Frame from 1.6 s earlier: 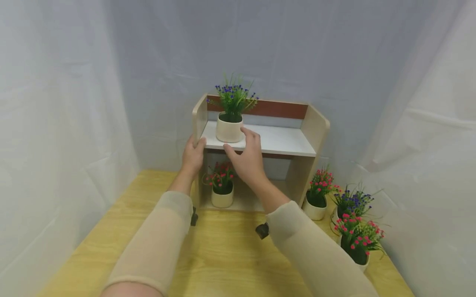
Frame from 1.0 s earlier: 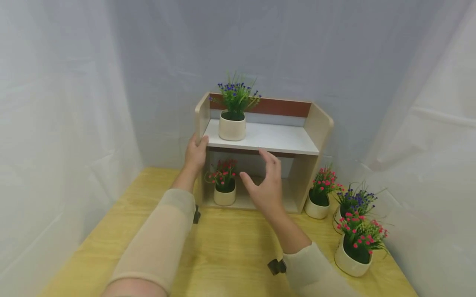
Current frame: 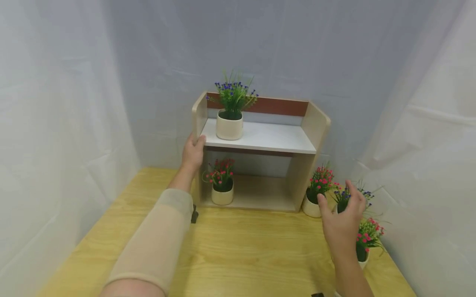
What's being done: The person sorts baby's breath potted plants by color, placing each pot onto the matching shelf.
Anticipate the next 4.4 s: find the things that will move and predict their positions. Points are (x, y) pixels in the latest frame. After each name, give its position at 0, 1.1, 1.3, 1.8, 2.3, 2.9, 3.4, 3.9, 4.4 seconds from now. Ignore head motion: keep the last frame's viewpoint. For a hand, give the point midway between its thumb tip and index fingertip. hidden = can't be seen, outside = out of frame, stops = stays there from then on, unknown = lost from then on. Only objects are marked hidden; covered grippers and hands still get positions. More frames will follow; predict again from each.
pink-red flowering plant in cream pot: (364, 246) (364, 246) (364, 246) (356, 245) (356, 246) (350, 243) (334, 233) (312, 226) (295, 219)
right hand: (324, 185) (375, 234) (362, 235) (351, 244) (344, 243) (341, 240) (326, 232) (306, 225) (290, 219)

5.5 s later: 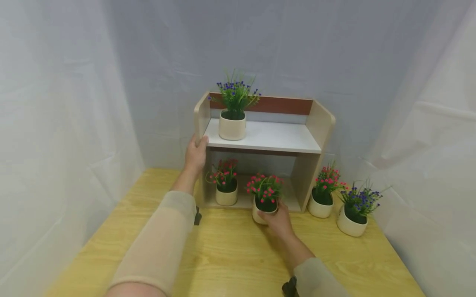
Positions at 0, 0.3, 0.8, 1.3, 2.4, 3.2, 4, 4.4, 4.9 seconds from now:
pink-red flowering plant in cream pot: (266, 201) (263, 197) (259, 190) stops
right hand: (259, 201) (256, 197) (252, 190) (251, 188) (263, 189) (292, 196) (332, 215) (346, 221) (349, 219)

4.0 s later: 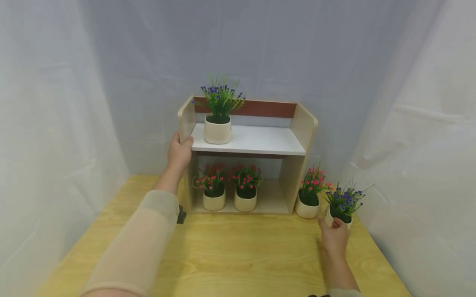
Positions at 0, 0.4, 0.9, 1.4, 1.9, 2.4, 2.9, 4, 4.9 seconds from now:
purple flowering plant in cream pot: (341, 212) (341, 212) (341, 214) (340, 213) (340, 213) (342, 210) (347, 201) (337, 190) (313, 178)
right hand: (318, 216) (332, 221) (335, 219) (330, 216) (329, 217) (330, 212) (336, 203) (325, 193) (301, 182)

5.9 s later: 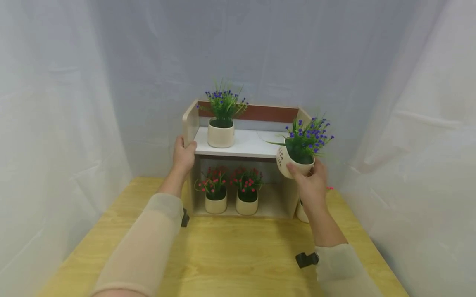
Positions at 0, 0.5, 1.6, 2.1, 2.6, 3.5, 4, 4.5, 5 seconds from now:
purple flowering plant in cream pot: (300, 153) (291, 141) (281, 127) stops
right hand: (289, 159) (285, 146) (275, 136) (275, 135) (277, 137) (286, 151) (301, 174) (312, 191) (310, 199)

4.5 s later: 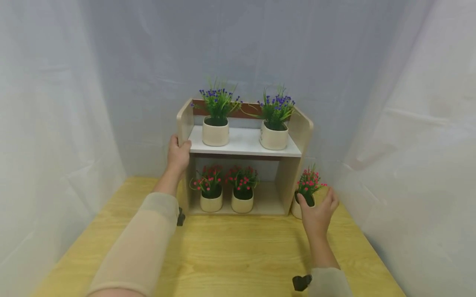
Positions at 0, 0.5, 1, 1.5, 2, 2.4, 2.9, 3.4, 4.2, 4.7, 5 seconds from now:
pink-red flowering plant in cream pot: (306, 197) (306, 197) (305, 197) (304, 196) (305, 197) (306, 199) (308, 202) (305, 207) (281, 209) (275, 202) (274, 201)
right hand: (307, 187) (305, 195) (301, 197) (298, 199) (297, 199) (298, 201) (299, 205) (297, 209) (274, 210) (268, 203) (267, 202)

